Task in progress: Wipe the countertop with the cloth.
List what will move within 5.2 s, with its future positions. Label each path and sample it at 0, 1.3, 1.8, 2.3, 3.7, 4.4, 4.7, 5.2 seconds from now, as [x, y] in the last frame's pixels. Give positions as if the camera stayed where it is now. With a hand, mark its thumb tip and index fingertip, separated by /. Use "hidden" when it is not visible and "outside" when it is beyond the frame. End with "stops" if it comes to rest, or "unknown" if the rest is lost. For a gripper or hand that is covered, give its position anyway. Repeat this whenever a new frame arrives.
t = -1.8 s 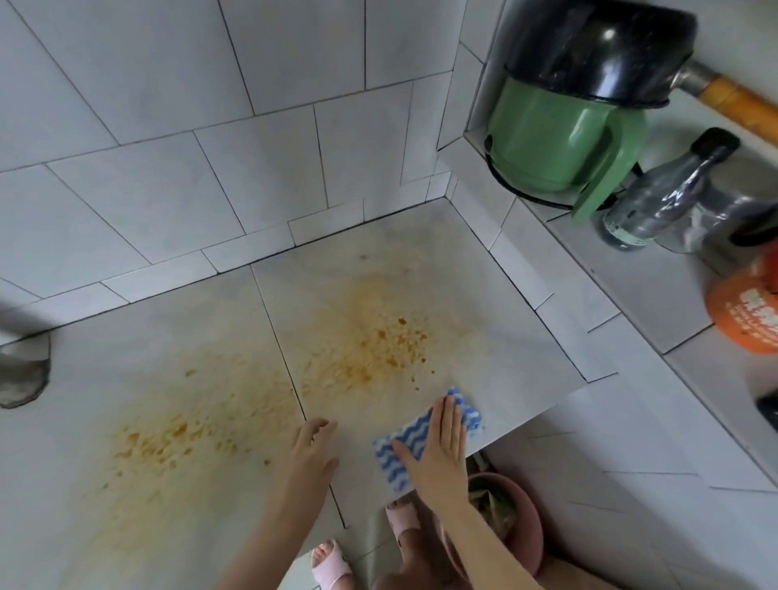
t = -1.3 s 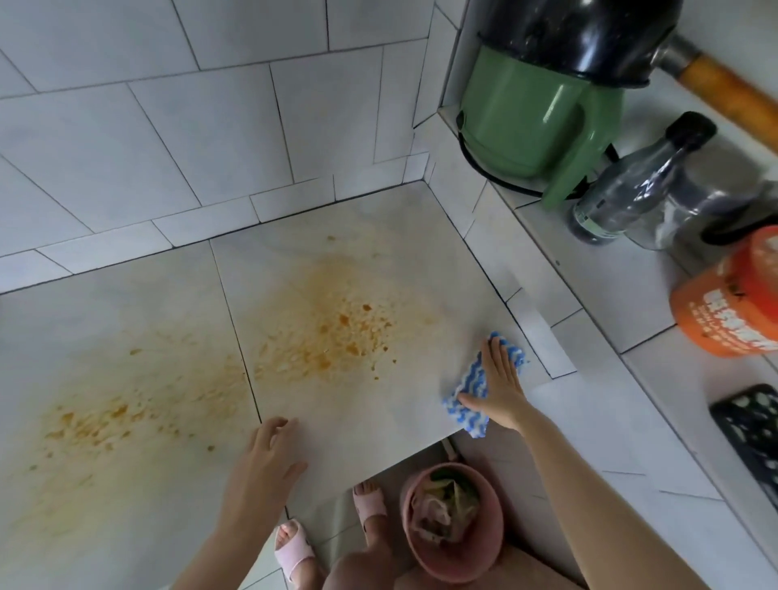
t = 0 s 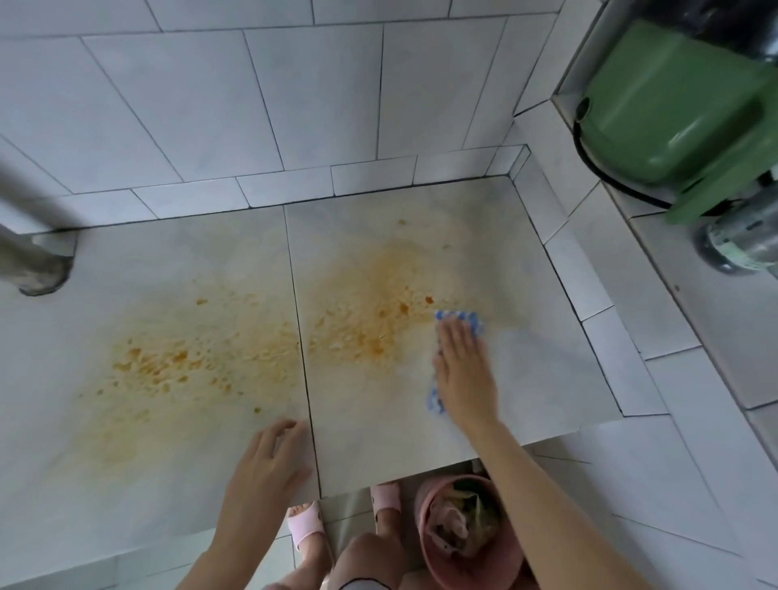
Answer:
blue and white zigzag cloth: [452, 356] [479, 327] [456, 334] [363, 326] [476, 338] [392, 348] [450, 355] [388, 375]
left hand: [307, 480]/[309, 430] [297, 501]/[294, 448] [297, 499]/[293, 447] [297, 505]/[293, 449] [294, 482]/[289, 446] [276, 454]/[287, 444] [281, 461]/[288, 446] [266, 433]/[276, 418]
right hand: [439, 350]/[445, 319] [466, 315]/[490, 290] [430, 346]/[460, 297] [337, 330]/[364, 288] [444, 341]/[492, 310] [373, 358]/[395, 312] [427, 358]/[460, 325] [363, 386]/[397, 336]

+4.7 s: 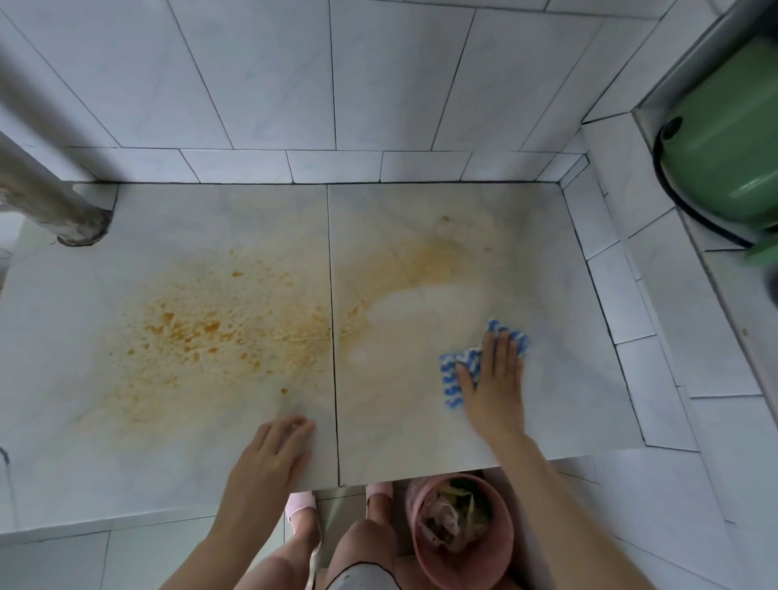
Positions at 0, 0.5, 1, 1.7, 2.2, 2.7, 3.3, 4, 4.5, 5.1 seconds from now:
blue and white zigzag cloth: [483, 362] [419, 374] [466, 347] [412, 279] [456, 293] [398, 263] [483, 235] [507, 245] [398, 234] [461, 215]
left hand: [307, 446]/[312, 430] [295, 417]/[303, 401] [309, 330]/[311, 308] [316, 244]/[319, 221] [313, 231]/[316, 213] [311, 221]/[315, 210] stops
right hand: [462, 362]/[494, 332] [395, 382]/[431, 335] [444, 334]/[486, 308] [401, 274]/[412, 255] [451, 278]/[462, 261] [384, 256]/[394, 233] [472, 224]/[489, 210] [499, 236]/[508, 223] [386, 227]/[389, 211] [453, 209]/[463, 188]

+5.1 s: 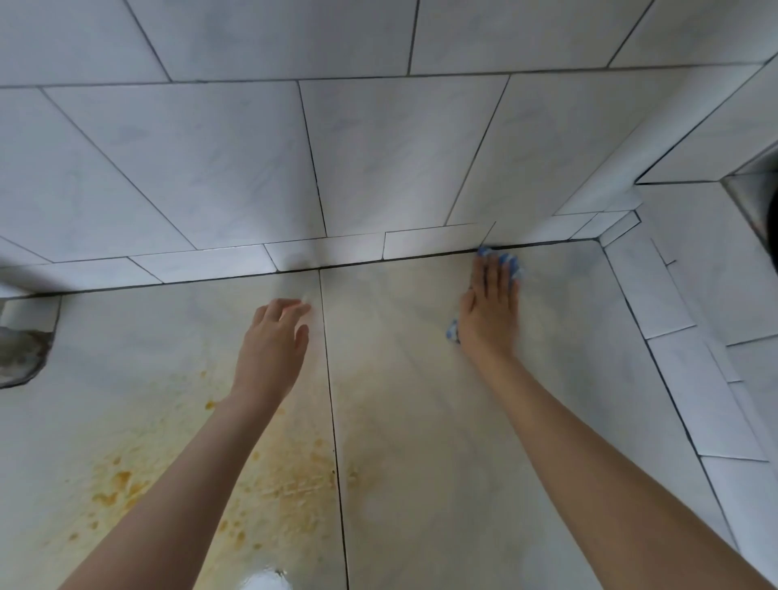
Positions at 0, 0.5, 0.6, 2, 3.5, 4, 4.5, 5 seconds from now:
blue and white zigzag cloth: [485, 294] [448, 317] [492, 306] [344, 395] [372, 557] [428, 555] [290, 575] [306, 560]
left hand: [301, 327]/[305, 307] [305, 328]/[306, 307] [308, 328]/[305, 309] [282, 328]/[290, 305] [288, 488]/[300, 449] [220, 555]/[236, 508] outside outside
right hand: [476, 292]/[484, 258] [438, 318]/[431, 285] [482, 305]/[481, 272] [340, 417]/[322, 375] outside/[351, 525] [415, 557]/[424, 495] [274, 583]/[291, 512] [295, 564]/[304, 502]

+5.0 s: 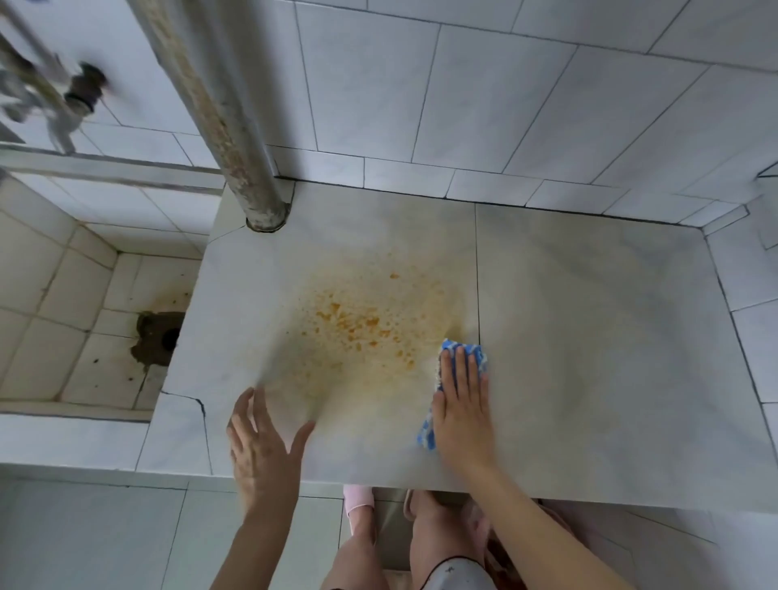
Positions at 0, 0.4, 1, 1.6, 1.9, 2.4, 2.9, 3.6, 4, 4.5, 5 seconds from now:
blue and white zigzag cloth: [453, 391] [429, 365] [471, 355] [327, 382] [437, 330] [358, 309] [420, 288] [326, 337] [449, 256] [364, 221] [303, 333]
left hand: [315, 426]/[264, 394] [305, 418]/[265, 398] [266, 422]/[252, 391] [238, 393]/[226, 369] [244, 371]/[234, 345] [245, 338]/[235, 316] [250, 319]/[243, 299] [246, 316]/[243, 298] [246, 316]/[244, 299] [242, 316]/[243, 300] [240, 317]/[242, 297]
right hand: [446, 390]/[454, 354] [419, 366]/[434, 336] [462, 351]/[477, 321] [321, 387]/[313, 352] [430, 343]/[433, 311] [348, 312]/[347, 285] [416, 286]/[416, 261] [326, 343]/[306, 316] [439, 257]/[448, 232] [355, 220]/[351, 192] [305, 341]/[280, 320]

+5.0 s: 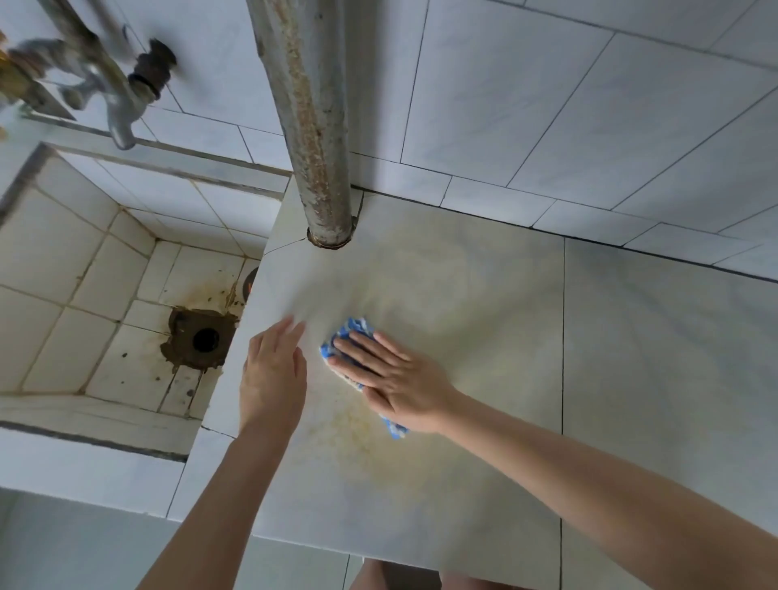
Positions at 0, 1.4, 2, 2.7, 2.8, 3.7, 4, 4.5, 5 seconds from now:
blue and white zigzag cloth: [362, 373] [348, 371] [400, 430] [420, 490] [381, 496] [401, 403] [300, 416] [359, 420] [218, 472]
left hand: [295, 349]/[298, 324] [291, 359]/[300, 321] [269, 396]/[283, 362] [248, 436]/[258, 392] [247, 439]/[260, 400] [235, 428]/[250, 387] [204, 459]/[217, 419] [194, 475]/[214, 440] [163, 468]/[183, 429]
right hand: [365, 383]/[337, 354] [344, 376]/[326, 338] [388, 428]/[401, 384] [411, 486]/[433, 445] [368, 495]/[390, 450] [392, 403]/[408, 363] [284, 415]/[294, 374] [349, 416]/[353, 377] [196, 484]/[209, 429]

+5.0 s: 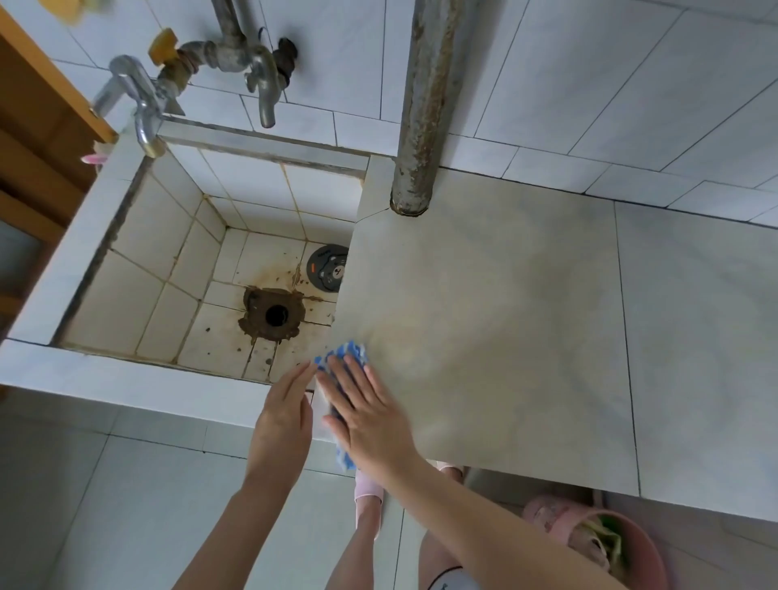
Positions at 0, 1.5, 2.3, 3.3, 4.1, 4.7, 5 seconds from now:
blue and white zigzag cloth: [342, 399] [384, 381] [385, 361] [401, 320] [402, 337] [407, 332] [403, 350]
left hand: [299, 394]/[311, 364] [332, 401]/[344, 384] [371, 411]/[375, 382] [355, 336]/[365, 322] [376, 314]/[380, 298] [395, 315]/[393, 310] [385, 338]/[380, 321]
right hand: [326, 408]/[330, 365] [394, 442]/[389, 415] [396, 391]/[395, 393] [424, 292]/[423, 295] [429, 311]/[430, 306] [413, 319]/[419, 307] [422, 333]/[426, 311]

